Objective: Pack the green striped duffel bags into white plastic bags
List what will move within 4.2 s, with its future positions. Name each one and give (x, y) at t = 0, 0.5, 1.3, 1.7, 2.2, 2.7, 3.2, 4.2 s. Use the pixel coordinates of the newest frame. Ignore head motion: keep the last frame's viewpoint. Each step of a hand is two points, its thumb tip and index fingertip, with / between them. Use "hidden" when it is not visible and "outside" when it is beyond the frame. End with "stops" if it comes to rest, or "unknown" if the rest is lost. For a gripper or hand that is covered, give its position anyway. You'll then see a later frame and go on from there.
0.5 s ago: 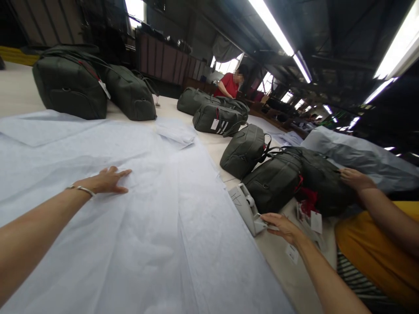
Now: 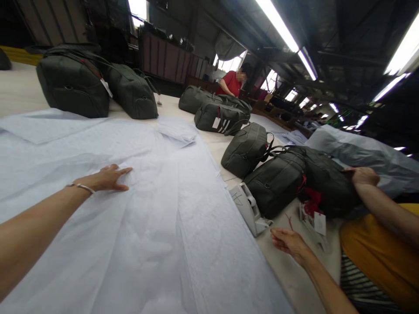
white plastic wrapping sheet: (85, 222) (85, 222) (85, 222) (85, 222) (79, 256) (82, 280) outside outside
left hand: (130, 187)/(129, 168) (125, 195)/(131, 171) (129, 196)/(130, 171) (128, 195)/(130, 171) (104, 207)/(108, 187) (106, 241)/(108, 208) unknown
right hand: (270, 229)/(275, 235) (174, 172)/(178, 176) (141, 154)/(152, 158) (132, 158)/(142, 150) (129, 232)/(133, 209) (136, 211)/(142, 191) unknown

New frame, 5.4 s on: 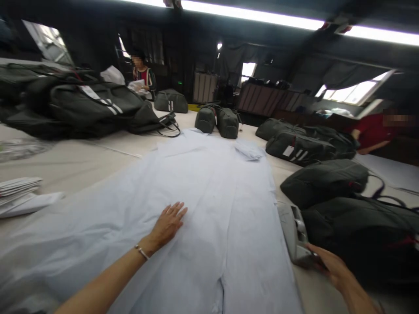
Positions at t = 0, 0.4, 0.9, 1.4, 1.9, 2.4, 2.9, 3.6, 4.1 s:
white plastic wrapping sheet: (177, 214) (177, 214) (177, 214) (177, 214) (177, 214) (177, 214) (177, 214) (151, 219) (146, 212)
left hand: (176, 221)/(185, 211) (180, 230)/(182, 212) (177, 230)/(177, 209) (169, 226)/(171, 205) (170, 236)/(175, 212) (170, 238)/(176, 213) (179, 223)/(182, 202) outside outside

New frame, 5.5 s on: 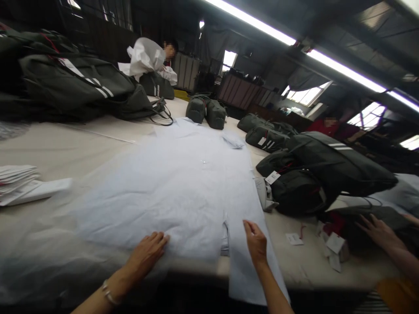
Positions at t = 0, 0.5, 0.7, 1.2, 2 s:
right hand: (246, 224)/(245, 223) (273, 197)/(274, 200) (277, 200)/(279, 203) (254, 206)/(255, 205) (192, 207)/(199, 203)

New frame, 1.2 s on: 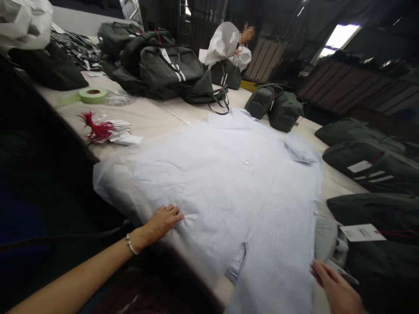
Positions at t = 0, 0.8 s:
right hand: (299, 251)/(300, 250) (215, 202)/(223, 201)

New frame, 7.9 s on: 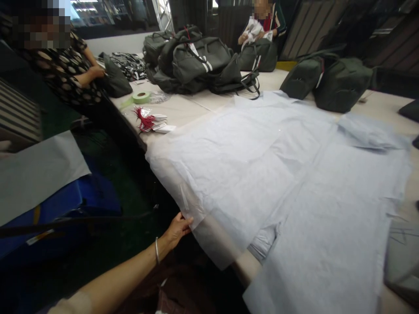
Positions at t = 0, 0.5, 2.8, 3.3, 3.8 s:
white plastic wrapping sheet: (229, 166) (226, 165) (231, 136) (251, 133) (250, 130)
left hand: (194, 217)/(192, 212) (194, 219)/(195, 218) (217, 149)/(223, 141) (259, 152)/(269, 140) (257, 141)/(266, 132)

